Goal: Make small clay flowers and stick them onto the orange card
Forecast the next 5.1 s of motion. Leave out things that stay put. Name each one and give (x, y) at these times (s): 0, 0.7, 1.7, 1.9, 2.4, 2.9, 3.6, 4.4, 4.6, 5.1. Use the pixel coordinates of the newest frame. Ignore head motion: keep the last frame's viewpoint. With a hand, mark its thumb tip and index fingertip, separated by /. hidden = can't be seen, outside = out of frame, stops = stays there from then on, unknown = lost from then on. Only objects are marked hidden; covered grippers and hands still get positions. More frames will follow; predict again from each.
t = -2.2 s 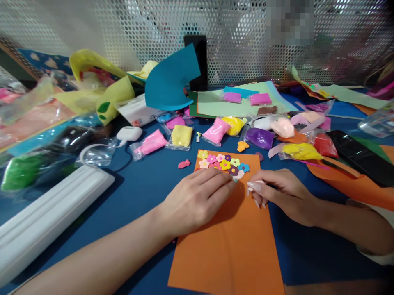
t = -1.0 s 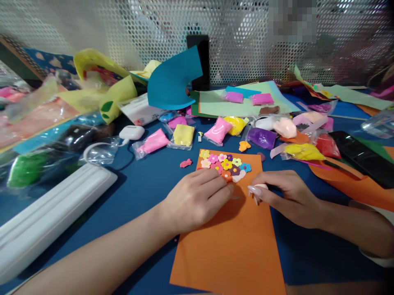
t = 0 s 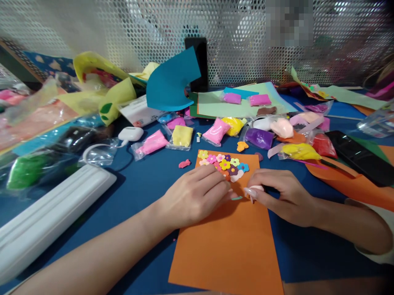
pale pink clay lump: (257, 189) (256, 191) (256, 191) (256, 191) (261, 180) stops
left hand: (232, 193)/(226, 194) (236, 200)/(227, 197) (228, 193)/(233, 191) (227, 191)/(233, 187) (227, 184)/(233, 183) (247, 214)/(246, 210) (245, 244)/(243, 219) (257, 261)/(246, 218) (257, 259)/(245, 205) (251, 246)/(238, 217)
right hand: (250, 188)/(256, 200) (250, 189)/(258, 201) (250, 190)/(258, 202) (249, 189)/(260, 201) (254, 180)/(253, 189) (254, 178)/(252, 187) (253, 179)/(254, 189) (250, 176)/(254, 188) stops

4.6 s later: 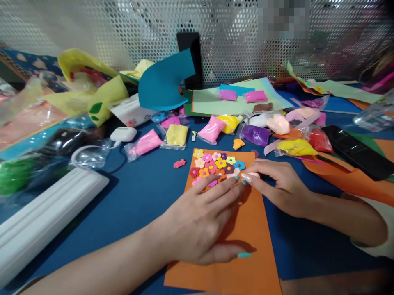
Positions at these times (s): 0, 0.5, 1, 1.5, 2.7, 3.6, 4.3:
thin pale pink clay strip: hidden (237, 207) (237, 210) hidden (226, 219) (228, 214) (223, 199)
left hand: (253, 258)/(241, 203) (246, 246)/(233, 216) (252, 249)/(236, 214) (249, 246)/(249, 204) (218, 226)/(234, 219) (222, 212)/(233, 212) (222, 197)/(227, 196)

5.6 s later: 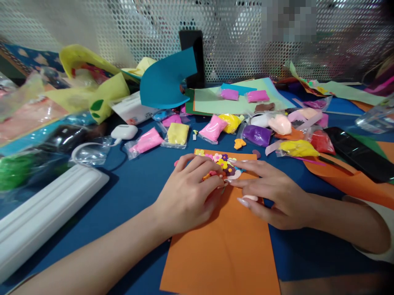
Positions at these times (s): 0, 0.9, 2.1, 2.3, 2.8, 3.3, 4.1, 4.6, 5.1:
pale pink clay lump: (250, 198) (255, 190) (256, 191) (256, 192) (254, 195) (247, 206) (239, 210) stops
left hand: (225, 184)/(224, 186) (226, 202)/(234, 183) (236, 223)/(233, 183) (235, 223)/(231, 186) (233, 228)/(225, 187) (226, 212)/(216, 155) (228, 211)/(218, 157) unknown
right hand: (246, 196)/(239, 199) (250, 187)/(241, 191) (251, 187)/(248, 195) (250, 188)/(247, 198) (248, 192)/(252, 205) (243, 206)/(233, 205) (237, 211)/(227, 206) (237, 211)/(228, 205) (235, 211)/(221, 204)

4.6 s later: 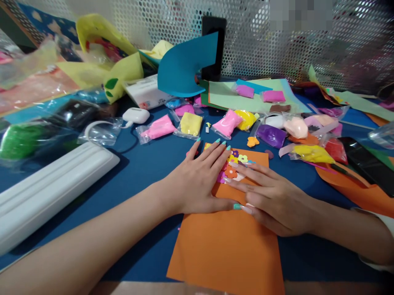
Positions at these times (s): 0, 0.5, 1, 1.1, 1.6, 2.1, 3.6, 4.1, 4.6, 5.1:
pale pink clay lump: (251, 206) (249, 207) hidden hidden hidden hidden (248, 206) (255, 202) (259, 198) (265, 203)
right hand: (248, 208)/(237, 201) (246, 207)/(231, 200) (261, 199)/(252, 197) (259, 200)/(250, 196) (254, 199)/(248, 199) (257, 198)/(246, 195) (245, 206)/(239, 202) (252, 203)/(249, 202) (253, 201)/(255, 202) (268, 212)/(263, 213)

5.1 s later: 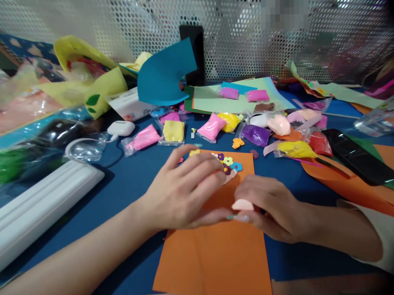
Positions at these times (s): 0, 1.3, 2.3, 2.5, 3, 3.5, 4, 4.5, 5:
orange card with clay flowers: (216, 224) (216, 224) (216, 224) (216, 224) (214, 214) (228, 226) stops
pale pink clay lump: (243, 206) (256, 173) (267, 177) (271, 256) (273, 259) (275, 262) (277, 265) (277, 262) (277, 262)
small pale pink clay piece: hidden (237, 183) (232, 176) hidden hidden hidden hidden (230, 181) (232, 181)
left hand: (231, 205)/(224, 179) (221, 189)/(224, 187) (218, 187)/(223, 181) (212, 182)/(217, 181) (205, 172)/(209, 171) (211, 181)/(211, 184) (218, 193)/(218, 196) (213, 188)/(224, 187) (216, 191)/(225, 191)
right hand: (243, 215)/(243, 215) (248, 172)/(242, 182) (248, 176)/(250, 195) (251, 255)/(258, 251) (267, 289)/(246, 272) outside/(274, 288) (247, 242)/(260, 249) (245, 236)/(258, 247) (247, 236)/(256, 245)

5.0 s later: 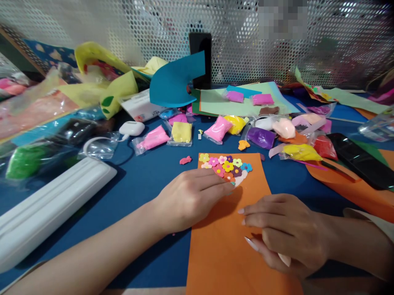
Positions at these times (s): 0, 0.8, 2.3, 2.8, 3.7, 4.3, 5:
pale pink clay lump: (284, 259) (284, 258) (284, 259) (284, 259) (280, 258) (279, 256) (259, 232)
left hand: (225, 190)/(233, 190) (225, 190)/(233, 188) (233, 198)/(232, 196) (238, 203)/(228, 202) (217, 196)/(225, 197) (226, 196)/(226, 196) (215, 193)/(217, 198)
right hand: (255, 233)/(264, 243) (252, 233)/(262, 242) (253, 234)/(264, 244) (253, 234)/(264, 244) (251, 239)/(262, 242) (250, 237)/(262, 240) (240, 225)/(235, 214)

